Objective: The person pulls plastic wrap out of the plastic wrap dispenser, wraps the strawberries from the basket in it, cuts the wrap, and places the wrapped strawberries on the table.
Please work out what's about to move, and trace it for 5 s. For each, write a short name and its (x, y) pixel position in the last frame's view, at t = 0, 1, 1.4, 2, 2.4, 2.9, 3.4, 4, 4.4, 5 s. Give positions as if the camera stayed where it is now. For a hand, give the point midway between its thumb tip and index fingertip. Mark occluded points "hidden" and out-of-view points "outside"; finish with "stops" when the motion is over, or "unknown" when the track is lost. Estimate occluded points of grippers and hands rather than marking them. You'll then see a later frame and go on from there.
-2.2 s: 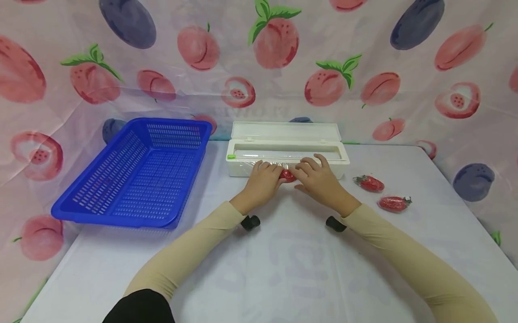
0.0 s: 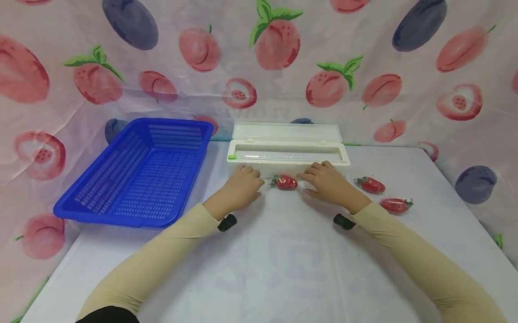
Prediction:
left hand: (261, 189) (239, 161) stops
right hand: (300, 183) (239, 161) (239, 162) (241, 162) (243, 161) (257, 159) (279, 159) (313, 161) (326, 162) (342, 164)

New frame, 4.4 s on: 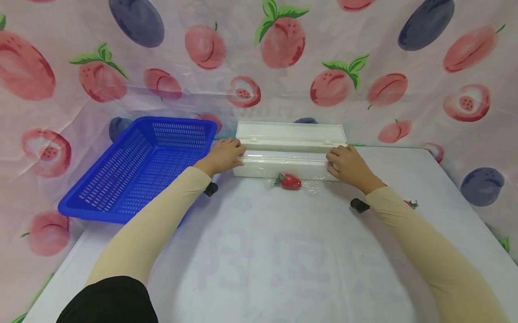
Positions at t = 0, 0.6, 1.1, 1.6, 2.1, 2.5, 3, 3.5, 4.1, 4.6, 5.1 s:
red strawberry: (290, 181) (290, 181) (290, 181) (284, 182) (285, 188) (287, 204) (288, 221) (288, 228) (289, 221) stops
clear plastic wrap sheet: (293, 181) (293, 181) (289, 182) (282, 181) (284, 185) (286, 195) (290, 207) (287, 218) (289, 213) stops
left hand: (244, 161) (245, 161) (245, 161) (245, 155) (261, 181) (270, 203) (269, 219) (279, 226) (284, 220) stops
right hand: (330, 161) (346, 164) (300, 181) (288, 177) (290, 184) (293, 203) (293, 220) (293, 229) (298, 222) (296, 223) (296, 217)

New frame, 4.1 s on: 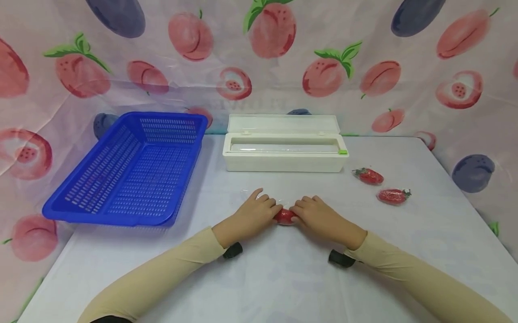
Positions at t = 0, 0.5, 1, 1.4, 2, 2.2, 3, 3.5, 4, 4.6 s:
red strawberry: (284, 216) (284, 216) (283, 213) (282, 210) (281, 206) stops
left hand: (280, 215) (278, 215) (279, 214) (277, 209) (275, 202) (275, 204) (275, 204) (274, 198) stops
right hand: (293, 216) (292, 217) (292, 211) (291, 211) (290, 201) stops

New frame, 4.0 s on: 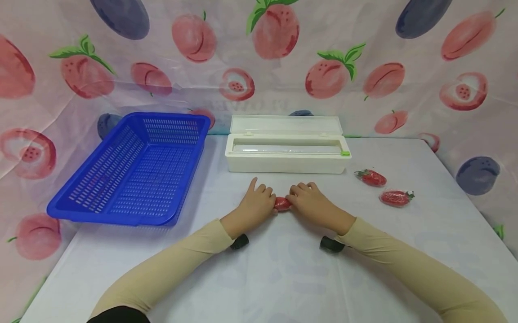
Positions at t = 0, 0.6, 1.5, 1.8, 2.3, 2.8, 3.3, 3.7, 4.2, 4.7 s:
red strawberry: (282, 204) (283, 204) (282, 199) (280, 199) (281, 203) (288, 200) (294, 191) (294, 190) (284, 194) (284, 197)
clear plastic wrap sheet: (282, 204) (283, 204) (285, 200) (283, 200) (285, 205) (287, 202) (292, 192) (291, 192) (282, 201) (282, 203)
left hand: (276, 204) (275, 201) (273, 195) (271, 197) (273, 200) (279, 199) (278, 200) (282, 203) (282, 195) (284, 204)
right hand: (291, 203) (292, 204) (295, 201) (294, 202) (291, 205) (291, 202) (297, 194) (297, 193) (286, 197) (288, 200)

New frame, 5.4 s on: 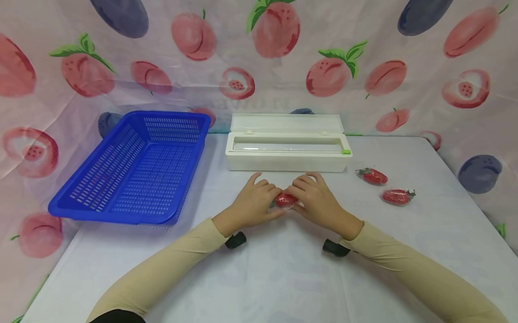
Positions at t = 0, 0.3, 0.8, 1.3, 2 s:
red strawberry: (285, 200) (284, 201) (285, 200) (294, 196) (341, 199)
clear plastic wrap sheet: (285, 202) (284, 201) (285, 200) (294, 196) (341, 199)
left hand: (285, 204) (282, 201) (282, 201) (293, 196) (336, 199)
right hand: (288, 201) (287, 204) (290, 201) (298, 197) (347, 201)

